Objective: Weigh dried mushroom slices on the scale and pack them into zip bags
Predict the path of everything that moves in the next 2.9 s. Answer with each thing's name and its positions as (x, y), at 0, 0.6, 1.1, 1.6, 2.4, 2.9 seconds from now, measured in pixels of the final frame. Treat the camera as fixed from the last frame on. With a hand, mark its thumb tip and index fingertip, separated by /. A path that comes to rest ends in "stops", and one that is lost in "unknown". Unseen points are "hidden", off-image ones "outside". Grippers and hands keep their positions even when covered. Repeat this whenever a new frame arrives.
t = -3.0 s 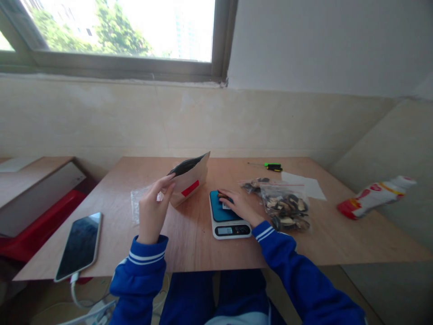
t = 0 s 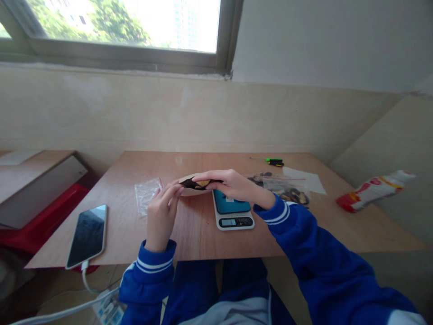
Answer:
brown paper pouch with red label: (194, 188) (197, 174) stops
handful of dried mushroom slices: (202, 183) (220, 141) (235, 190) (228, 198) (228, 205) (230, 203)
left hand: (181, 191)/(185, 188) (185, 167)/(186, 170) (182, 162)/(182, 166) (181, 165)/(181, 168) stops
right hand: (210, 185)/(191, 181) (216, 145)/(213, 132) (232, 190)/(227, 180) (227, 203)/(220, 195) (235, 206)/(223, 198) (232, 219)/(235, 217)

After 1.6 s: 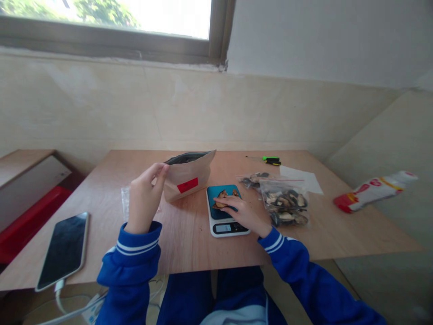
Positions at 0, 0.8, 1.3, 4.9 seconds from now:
brown paper pouch with red label: (187, 176) (187, 177) (189, 177) (178, 190)
left hand: (167, 169)/(169, 172) (167, 170)/(168, 173) (168, 172)/(170, 174) (184, 210)/(187, 194)
right hand: (221, 208)/(214, 199) (229, 210)/(217, 202) (226, 224)/(230, 222) (182, 203)/(171, 200)

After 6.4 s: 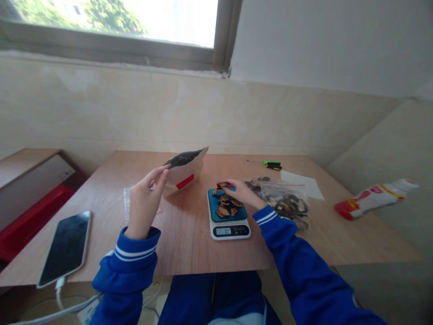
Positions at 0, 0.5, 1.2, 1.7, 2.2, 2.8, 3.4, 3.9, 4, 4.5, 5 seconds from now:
brown paper pouch with red label: (185, 172) (187, 174) (188, 174) (187, 173) (174, 163) (189, 171) (189, 183) (178, 166) stops
small clear zip bag: (128, 202) (128, 202) (128, 202) (128, 202) (128, 202) (128, 202) (128, 202) (128, 202) (128, 202) (141, 201) (201, 204)
handful of dried mushroom slices: (223, 188) (232, 185) (236, 188) (234, 197) stops
left hand: (168, 173)/(170, 168) (170, 175)/(173, 171) (173, 175)/(175, 172) (170, 170)/(172, 167) (161, 157)/(161, 144) (179, 183)/(182, 180) (188, 202)/(192, 196) (160, 164)/(150, 144) (143, 176)/(135, 161) (151, 205)/(150, 209) (206, 234)/(208, 235)
right hand: (222, 189)/(217, 184) (231, 187)/(225, 183) (236, 183)/(232, 180) (237, 184)/(236, 183) (264, 231)/(255, 230) (245, 205)/(234, 199) (227, 195)/(213, 198) (263, 233)/(253, 233) (265, 238)/(255, 236) (258, 239)/(247, 238) (207, 222)/(196, 225)

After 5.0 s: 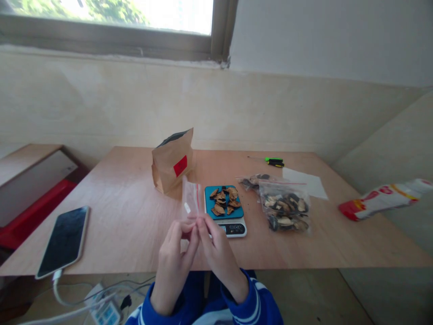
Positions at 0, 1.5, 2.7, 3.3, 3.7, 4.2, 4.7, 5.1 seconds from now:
small clear zip bag: (191, 202) (195, 212) (185, 204) (178, 211) (184, 214) (191, 217) (189, 213) (191, 213)
handful of dried mushroom slices: (223, 202) (223, 202) (223, 202) (218, 204) (227, 201) (207, 191) (190, 215) (191, 215)
handful of dried mushroom slices: (229, 193) (226, 193) (191, 199) (176, 217) (183, 221) (191, 225) hidden hidden
left hand: (196, 233)/(198, 235) (189, 206)/(185, 214) (189, 205)/(191, 212) (164, 208)/(163, 220) unknown
right hand: (197, 221)/(187, 223) (226, 194)/(221, 190) (192, 187)/(188, 186) (212, 213)/(218, 190) (223, 202)/(224, 187) (199, 199)/(204, 178) (217, 199)/(214, 185) (231, 207)/(228, 201)

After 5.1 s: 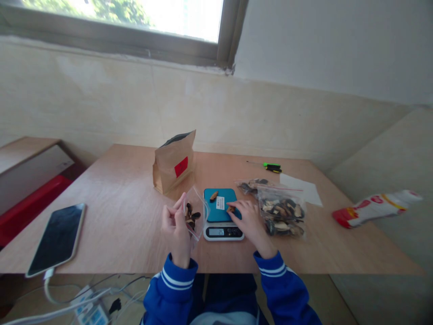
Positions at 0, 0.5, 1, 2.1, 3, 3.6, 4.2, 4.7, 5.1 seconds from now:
small clear zip bag: (193, 214) (191, 215) (192, 215) (200, 224) (216, 206) (212, 218) (213, 221) (212, 230) (211, 232)
handful of dried mushroom slices: (191, 217) (189, 218) (190, 218) (202, 226) (216, 212) (212, 225) (212, 227) (213, 236) (211, 238)
left hand: (180, 208)/(179, 218) (178, 209)/(178, 219) (178, 208)/(178, 217) (188, 204)/(185, 214) (200, 197)/(199, 199) (188, 202)/(186, 203) (188, 208)/(186, 207) (204, 217)/(205, 216) (205, 218)/(203, 217)
right hand: (230, 211)/(227, 204) (218, 196)/(212, 187) (222, 198)/(219, 200) (220, 208)/(212, 193) (243, 192)/(241, 201) (248, 207)/(236, 213) (246, 209)/(242, 203) (217, 216)/(216, 221) (217, 216)/(214, 216)

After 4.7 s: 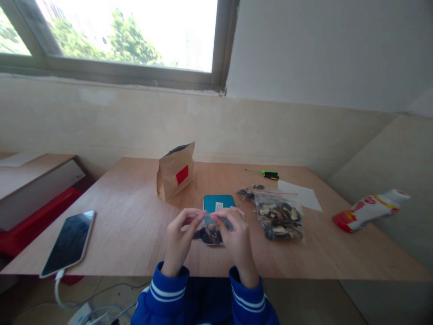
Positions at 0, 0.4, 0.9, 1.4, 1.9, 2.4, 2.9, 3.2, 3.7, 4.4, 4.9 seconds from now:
small clear zip bag: (209, 228) (208, 230) (207, 232) (208, 231) (209, 232) (210, 234) (206, 234) (206, 233) (203, 235) (199, 230) (200, 229)
handful of dried mushroom slices: (210, 234) (208, 235) (207, 236) (208, 237) (209, 238) (210, 240) (206, 239) (207, 238) (204, 241) (200, 235) (199, 233)
left hand: (201, 217)/(203, 216) (202, 217)/(201, 218) (203, 220)/(202, 220) (205, 220)/(204, 223) (208, 222)/(208, 222) (205, 225)/(208, 229) (197, 224)/(201, 225) (198, 223)/(199, 224) (191, 220)/(190, 221) (179, 217)/(179, 219) (174, 214)/(175, 216)
right hand: (213, 216)/(212, 220) (213, 215)/(210, 216) (212, 215)/(210, 222) (210, 218)/(208, 220) (212, 219)/(210, 220) (213, 218)/(212, 227) (208, 223)/(210, 226) (214, 218)/(212, 227) (215, 219)/(213, 228) (215, 222)/(210, 223) (224, 221)/(216, 222)

